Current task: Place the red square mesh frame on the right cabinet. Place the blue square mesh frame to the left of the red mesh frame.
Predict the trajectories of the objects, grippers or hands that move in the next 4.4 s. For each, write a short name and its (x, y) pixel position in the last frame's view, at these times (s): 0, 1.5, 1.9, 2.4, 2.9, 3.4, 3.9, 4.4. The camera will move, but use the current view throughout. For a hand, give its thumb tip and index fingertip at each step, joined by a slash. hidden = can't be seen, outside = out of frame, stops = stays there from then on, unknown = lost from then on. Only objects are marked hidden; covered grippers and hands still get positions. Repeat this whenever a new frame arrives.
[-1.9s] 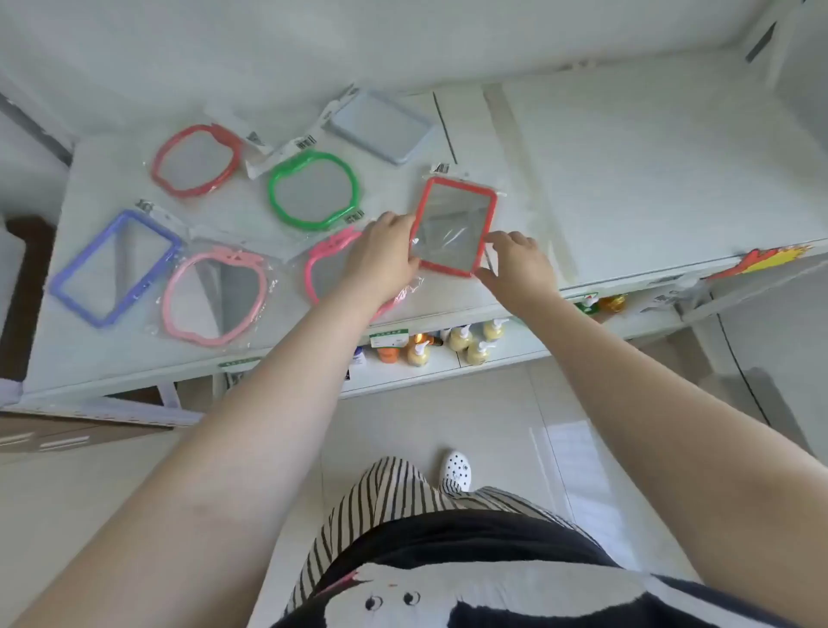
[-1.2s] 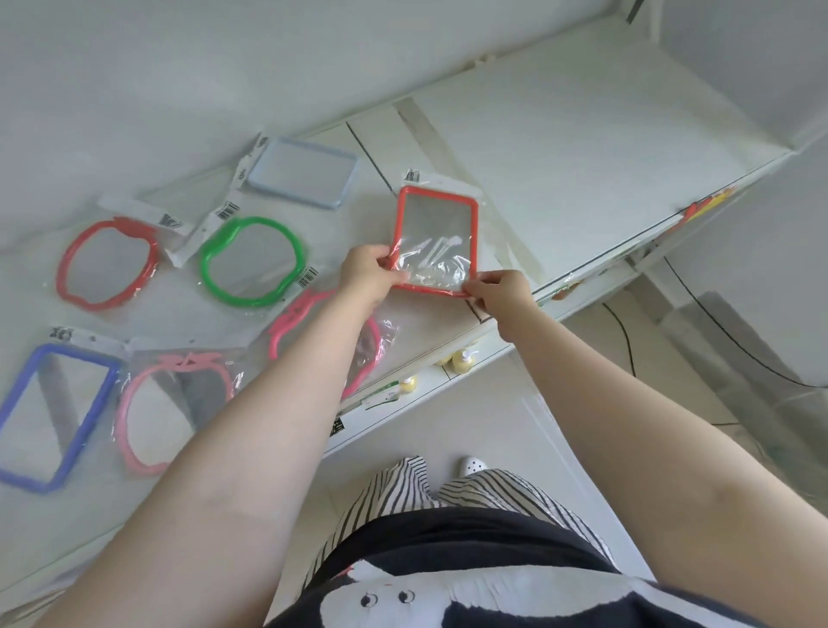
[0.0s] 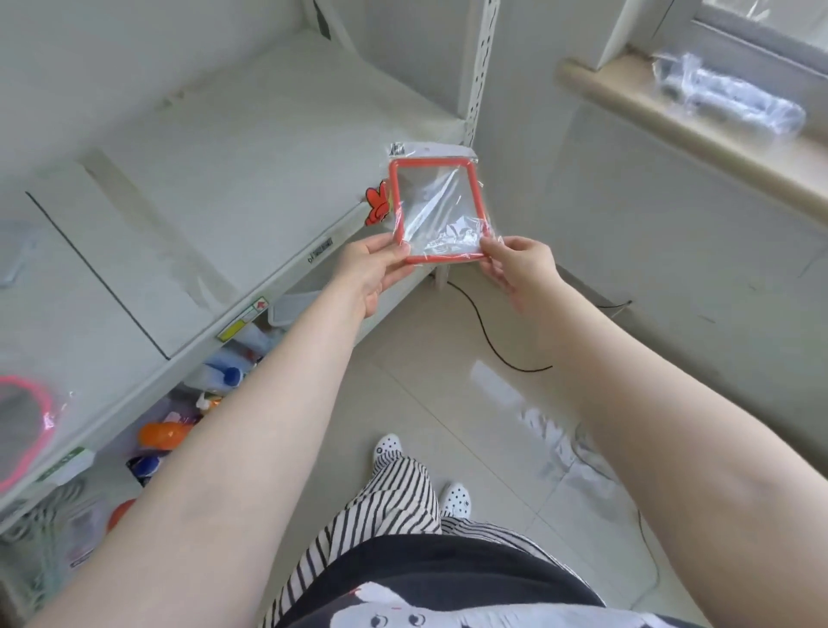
red rectangular framed mirror: (440, 210) (352, 77) (336, 85) (323, 71) stops
left hand: (408, 252)/(403, 241) (358, 98)/(343, 100) (333, 104)/(320, 105) (329, 86)/(311, 82) (324, 91)/(305, 84) (340, 102)/(316, 95) (330, 211)/(300, 194) (196, 441)/(183, 425)
right hand: (480, 242)/(480, 249) (399, 77)/(395, 78) (373, 79)/(372, 78) (360, 74)/(358, 71) (358, 73)/(361, 69) (372, 72)/(366, 63) (355, 159)/(328, 148) (239, 344)/(200, 336)

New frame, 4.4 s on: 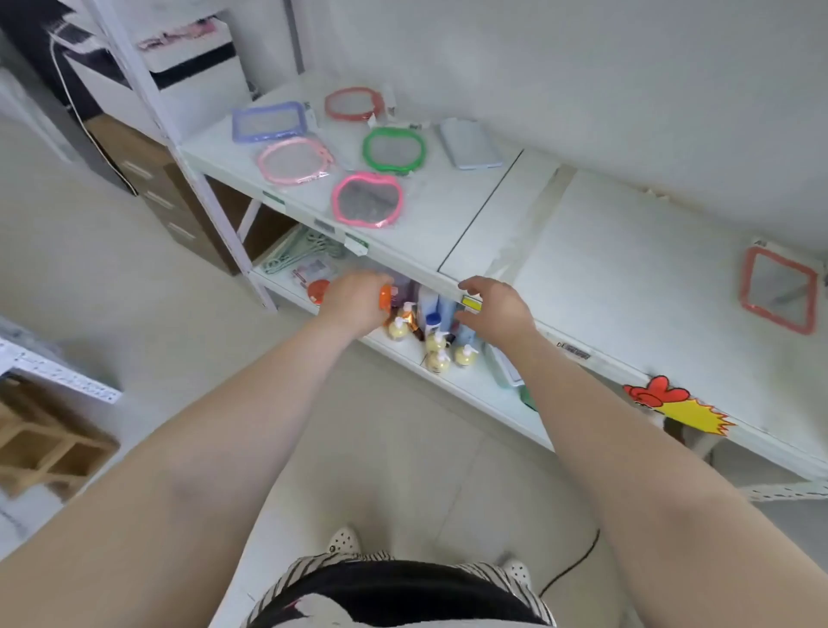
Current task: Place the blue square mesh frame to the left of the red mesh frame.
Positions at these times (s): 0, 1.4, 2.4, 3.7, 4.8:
blue rectangular framed mirror: (269, 123) (269, 123) (269, 124) (257, 136) (450, 342)
left hand: (385, 309)/(393, 297) (216, 135)/(228, 117) (241, 120)/(246, 111) (233, 142)/(255, 144) (413, 337)/(413, 323)
right hand: (461, 313)/(459, 285) (277, 147)/(286, 132) (286, 127)/(305, 124) (248, 161)/(236, 162) (434, 386)/(427, 402)

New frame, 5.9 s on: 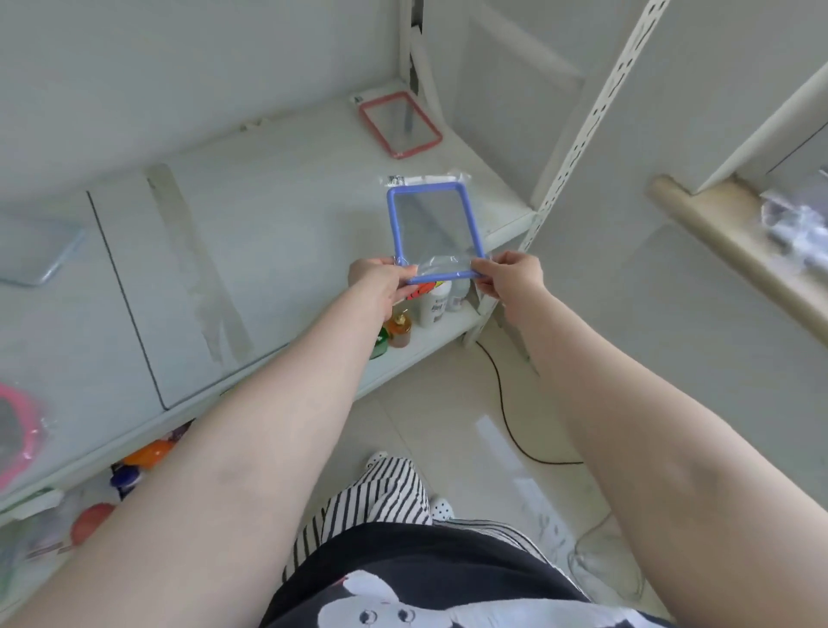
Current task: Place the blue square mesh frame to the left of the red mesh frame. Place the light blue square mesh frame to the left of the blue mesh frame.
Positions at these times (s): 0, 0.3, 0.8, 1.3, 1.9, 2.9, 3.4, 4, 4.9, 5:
blue rectangular framed mirror: (436, 232) (416, 180) (369, 146) (338, 139) stops
left hand: (419, 273)/(408, 264) (404, 223)/(394, 214) (361, 166)/(342, 171) (331, 170)/(315, 167) (328, 166)/(301, 160) (360, 164)/(331, 150) (349, 158)/(323, 139) (288, 253)/(267, 232) outside outside
right hand: (472, 262)/(488, 266) (453, 208)/(466, 205) (408, 153)/(416, 149) (376, 147)/(380, 142) (392, 136)/(396, 135) (393, 146)/(404, 129) (397, 135)/(403, 120) (346, 226)/(332, 206) (85, 460)/(52, 434) (64, 445)/(30, 421)

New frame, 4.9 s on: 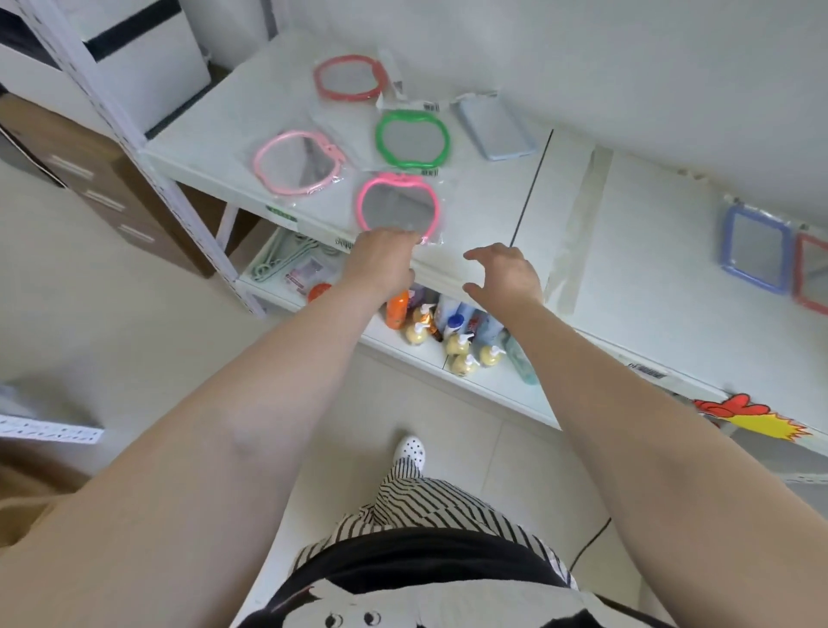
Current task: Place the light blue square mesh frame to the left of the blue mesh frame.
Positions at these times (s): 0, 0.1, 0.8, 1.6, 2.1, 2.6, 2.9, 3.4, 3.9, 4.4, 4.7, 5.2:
light blue rectangular framed mirror: (495, 127) (495, 127) (495, 127) (495, 127) (493, 127) (505, 118) (524, 132) (516, 261) (559, 445) (668, 550) (731, 499) (811, 398)
left hand: (404, 266)/(412, 238) (399, 248)/(406, 230) (432, 144)/(444, 133) (479, 138)/(470, 139) (493, 143)/(485, 145) (482, 142)/(480, 139) (488, 156)/(488, 145) (461, 265)/(471, 252) (498, 431)/(515, 413) (598, 532)/(607, 514) (660, 486)/(664, 473) (740, 400)/(744, 388)
right hand: (471, 280)/(470, 250) (467, 262)/(465, 233) (499, 170)/(510, 147) (512, 150)/(531, 141) (520, 146)/(535, 148) (517, 144)/(532, 150) (534, 165)/(540, 173) (499, 314)/(491, 316) (528, 502)/(533, 515) (648, 619)/outside (714, 563)/(736, 588) (810, 458)/outside

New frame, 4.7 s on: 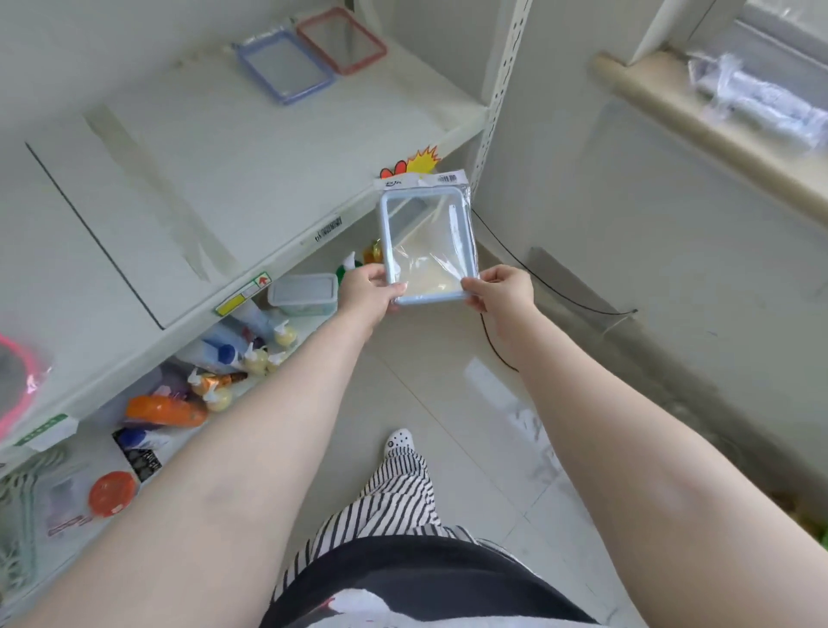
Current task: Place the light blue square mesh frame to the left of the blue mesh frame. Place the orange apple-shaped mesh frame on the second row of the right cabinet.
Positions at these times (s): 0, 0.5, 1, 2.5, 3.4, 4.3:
light blue rectangular framed mirror: (430, 243) (391, 136) (274, 105) (227, 103) (224, 91) (224, 91)
left hand: (402, 288)/(398, 276) (370, 181)/(365, 171) (272, 148)/(264, 140) (238, 134)/(228, 128) (236, 110)/(222, 93) (125, 280)/(116, 251)
right hand: (464, 286)/(481, 285) (430, 167)/(445, 162) (322, 117)/(332, 106) (275, 83)/(277, 74) (281, 86)/(280, 71) (207, 231)/(190, 216)

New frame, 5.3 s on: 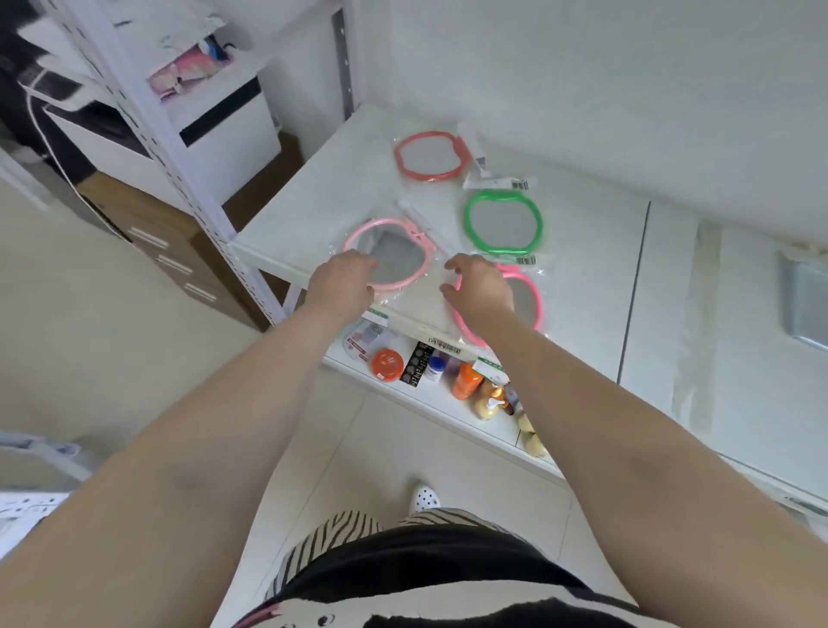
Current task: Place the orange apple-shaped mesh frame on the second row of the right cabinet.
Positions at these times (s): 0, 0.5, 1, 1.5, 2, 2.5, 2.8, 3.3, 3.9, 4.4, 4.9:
orange apple-shaped framed mirror: (431, 155) (431, 155) (431, 155) (431, 158) (434, 157) (429, 144) (443, 155) (501, 329) (707, 617) outside outside
left hand: (363, 282)/(372, 258) (369, 223)/(382, 206) (369, 148)/(375, 140) (402, 149)/(392, 135) (407, 166)/(396, 144) (408, 141)/(389, 137) (416, 154)/(405, 149) (442, 313)/(438, 307) (632, 584)/(627, 580) outside outside
right hand: (448, 284)/(448, 264) (426, 232)/(433, 216) (420, 180)/(439, 176) (438, 166)/(438, 179) (425, 171)/(454, 173) (437, 158)/(455, 146) (450, 164)/(446, 180) (490, 370)/(477, 377) outside outside outside

